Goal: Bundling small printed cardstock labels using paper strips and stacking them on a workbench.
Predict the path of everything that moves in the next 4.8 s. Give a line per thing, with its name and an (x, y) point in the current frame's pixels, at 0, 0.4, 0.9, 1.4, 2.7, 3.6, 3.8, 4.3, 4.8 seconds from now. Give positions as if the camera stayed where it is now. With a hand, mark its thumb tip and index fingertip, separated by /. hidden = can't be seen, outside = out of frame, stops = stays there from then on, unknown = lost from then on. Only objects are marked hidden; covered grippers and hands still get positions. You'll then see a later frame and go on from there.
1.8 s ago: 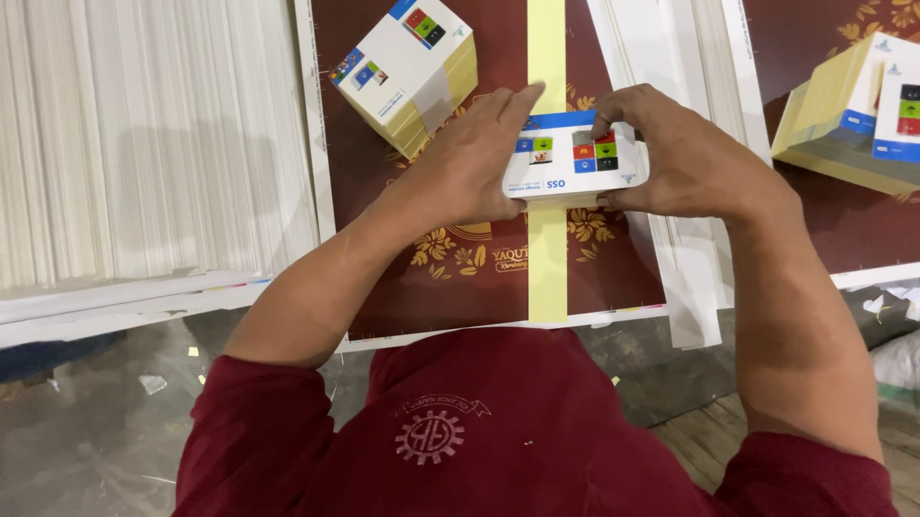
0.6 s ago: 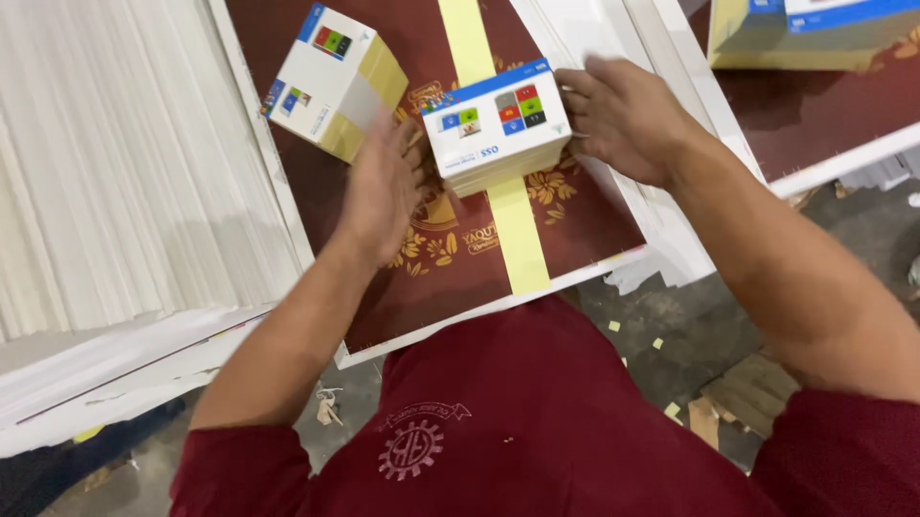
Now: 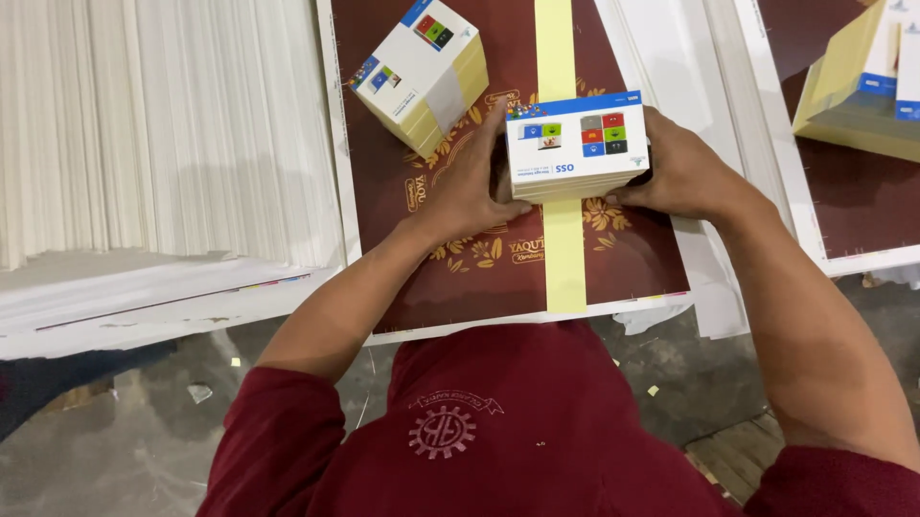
stack of printed OSS labels: (575, 145) (575, 147) (574, 150) (582, 124) (580, 144) (572, 148) (571, 145) (569, 136) (566, 132)
left hand: (531, 215)/(501, 98) (532, 217)/(499, 99) (537, 234)/(497, 95) outside/(569, 48) (517, 88)/(556, 113) (520, 214)/(487, 94) (518, 214)/(493, 96) (519, 205)/(477, 92) (517, 203)/(475, 91)
right hand: (610, 207)/(616, 122) (615, 210)/(615, 118) (616, 213)/(640, 81) (648, 210)/(636, 183) (642, 77)/(593, 116) (571, 318)/(567, 267) (569, 315)/(566, 267) (573, 306)/(566, 261) (588, 315)/(527, 274)

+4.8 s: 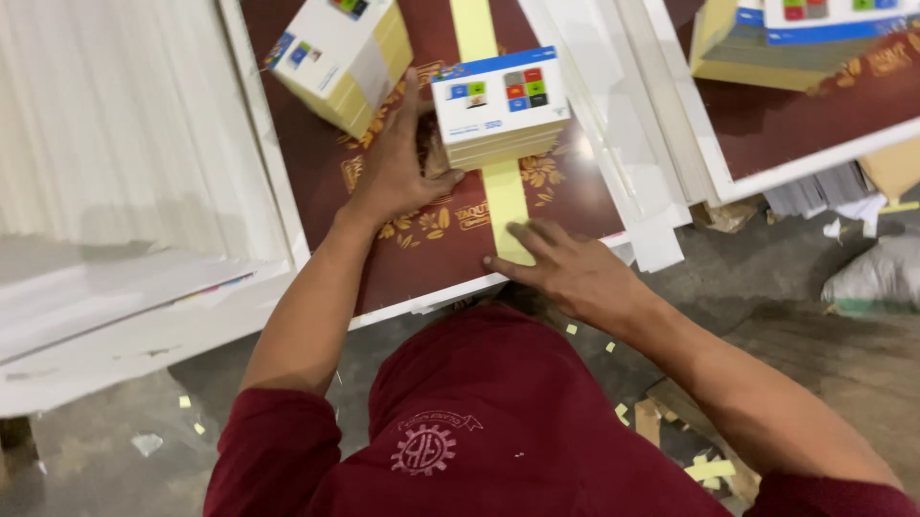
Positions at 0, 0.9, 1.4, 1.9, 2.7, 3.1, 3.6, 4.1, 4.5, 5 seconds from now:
stack of printed OSS labels: (499, 105) (507, 107) (503, 122) (497, 135) (505, 127) (500, 128) (483, 133) (481, 133) (485, 131) (493, 132)
long yellow paper strip: (506, 201) (508, 194) (504, 201) (489, 190) (511, 229) (499, 191) (502, 150) (510, 147) (508, 146) (480, 65)
left hand: (461, 182)/(403, 70) (468, 191)/(408, 82) (472, 184)/(486, 146) (477, 198)/(488, 112) (469, 165)/(489, 145) (484, 174)/(433, 47) (468, 163)/(462, 89) (462, 61)/(461, 36) (457, 48)/(484, 3) (458, 61)/(479, 3)
right hand: (546, 280)/(482, 250) (543, 237)/(536, 214) (526, 221)/(518, 209) (507, 174)/(510, 162) (537, 288)/(531, 275) (521, 196)/(527, 181) (490, 111)/(497, 95) (501, 110)/(507, 95) (496, 112)/(507, 91) (500, 116)/(512, 89)

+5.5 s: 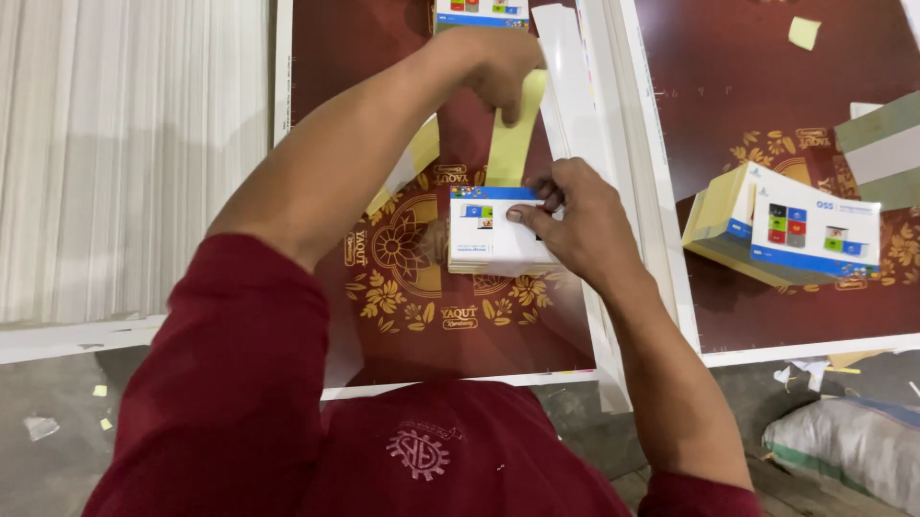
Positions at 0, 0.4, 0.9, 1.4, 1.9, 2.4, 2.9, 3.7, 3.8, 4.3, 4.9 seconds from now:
stack of printed OSS labels: (502, 228) (506, 236) (508, 242) (514, 253) (514, 253) (514, 253) (514, 253) (523, 206) (519, 209) (527, 220) (520, 220)
long yellow paper strip: (510, 146) (540, 169) (552, 154) (504, 319) (518, 327) (522, 334) (522, 332) (504, 284) (502, 282) (516, 238) (506, 277)
square yellow paper scrap: hidden hidden hidden hidden hidden hidden (578, 183) (599, 285) stops
left hand: (500, 129)/(523, 93) (519, 194)/(551, 148) (543, 194)/(548, 102) (538, 183)/(545, 77) (501, 169)/(526, 94) (517, 181)/(543, 107) (535, 177)/(546, 94) (521, 231)/(541, 206) (519, 237)/(539, 209) (493, 243)/(516, 162) (483, 240)/(512, 194)
right hand: (512, 216)/(536, 188) (513, 216)/(556, 180) (520, 211)/(556, 170) (539, 184)/(523, 162) (512, 196)/(536, 203) (534, 197)/(530, 187) (571, 172)/(586, 146) (530, 346)/(503, 323) (525, 347)/(500, 328) (523, 232)/(533, 226) (528, 314)/(535, 305)

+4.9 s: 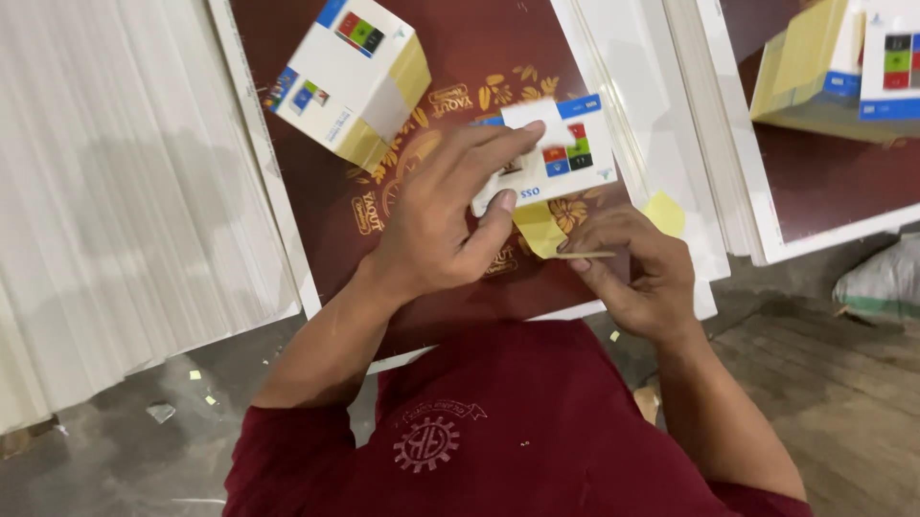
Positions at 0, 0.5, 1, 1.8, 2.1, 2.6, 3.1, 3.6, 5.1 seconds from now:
left hand: (503, 193)/(531, 130) (526, 264)/(527, 256) (515, 268)/(523, 267) (529, 275)/(527, 262) (527, 277)/(526, 265) (522, 280)/(523, 267) (521, 281)/(525, 271) (532, 274)/(535, 272) (537, 272)/(551, 260)
right hand: (572, 262)/(580, 251) (541, 266)/(547, 254) (536, 268)/(540, 258) (542, 264)/(549, 254) (543, 262)/(551, 254) (538, 269)/(545, 259) (537, 276)/(542, 266) (550, 285)/(543, 287) (560, 270)/(565, 264)

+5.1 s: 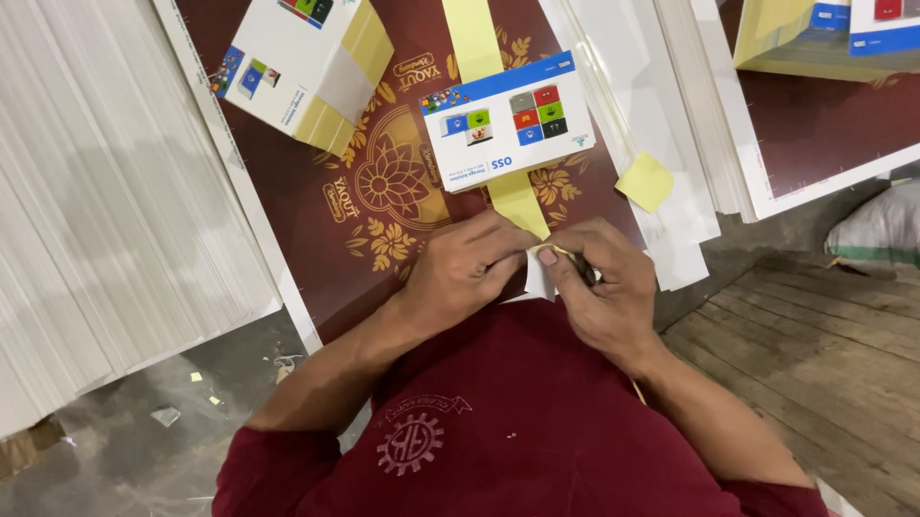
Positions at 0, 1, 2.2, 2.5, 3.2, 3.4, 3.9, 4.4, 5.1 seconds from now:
stack of printed OSS labels: (507, 122) (507, 122) (507, 122) (507, 122) (507, 122) (499, 115) (495, 117) (484, 129) (486, 125)
long yellow paper strip: (516, 204) (511, 216) (498, 250) stops
small yellow backing paper piece: (569, 260) (635, 175) (539, 241) (541, 237) (518, 238) stops
left hand: (521, 255)/(535, 242) (479, 296)/(512, 247) (411, 240)/(386, 196) (419, 220)/(404, 182) (387, 116)/(397, 90) (401, 80)/(457, 74) (374, 82)/(418, 82) (457, 197)/(411, 99) (445, 180)/(421, 105)
right hand: (545, 252)/(550, 246) (639, 184)/(673, 134) (540, 258)/(543, 225) (564, 241)/(553, 210) (630, 78)/(576, 78) (584, 65)/(519, 76) (563, 77)/(510, 89) (548, 180)/(538, 114) (555, 173)/(537, 114)

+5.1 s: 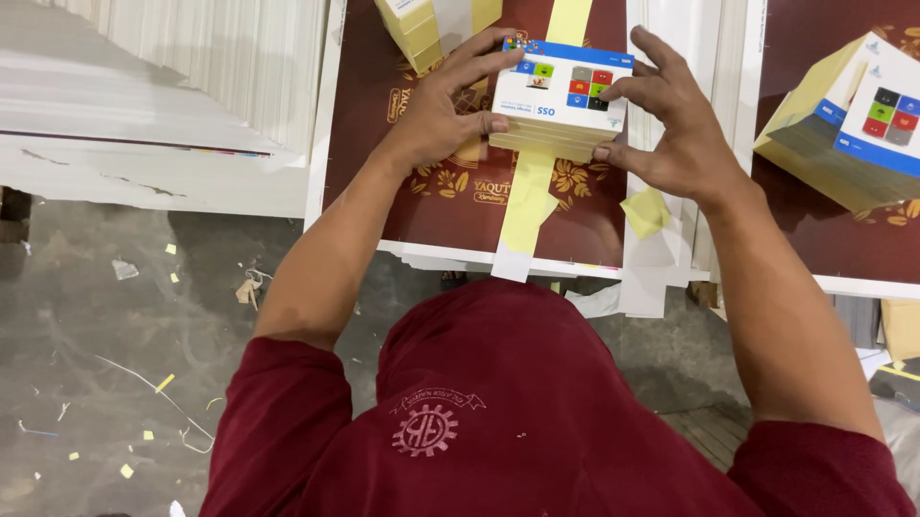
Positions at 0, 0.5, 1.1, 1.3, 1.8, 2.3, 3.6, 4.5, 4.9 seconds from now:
left hand: (509, 133)/(521, 57) (504, 161)/(503, 30) (508, 149)/(501, 25) (509, 150)/(500, 25) (507, 164)/(507, 29) (499, 99)/(492, 26) (499, 29)/(516, 54) (518, 155)/(535, 40) (523, 153)/(540, 51)
right hand: (598, 159)/(605, 100) (602, 173)/(634, 60) (596, 161)/(636, 48) (598, 161)/(640, 48) (598, 181)/(630, 57) (644, 117)/(682, 30) (654, 68)/(609, 87) (614, 166)/(622, 77) (610, 159)/(608, 99)

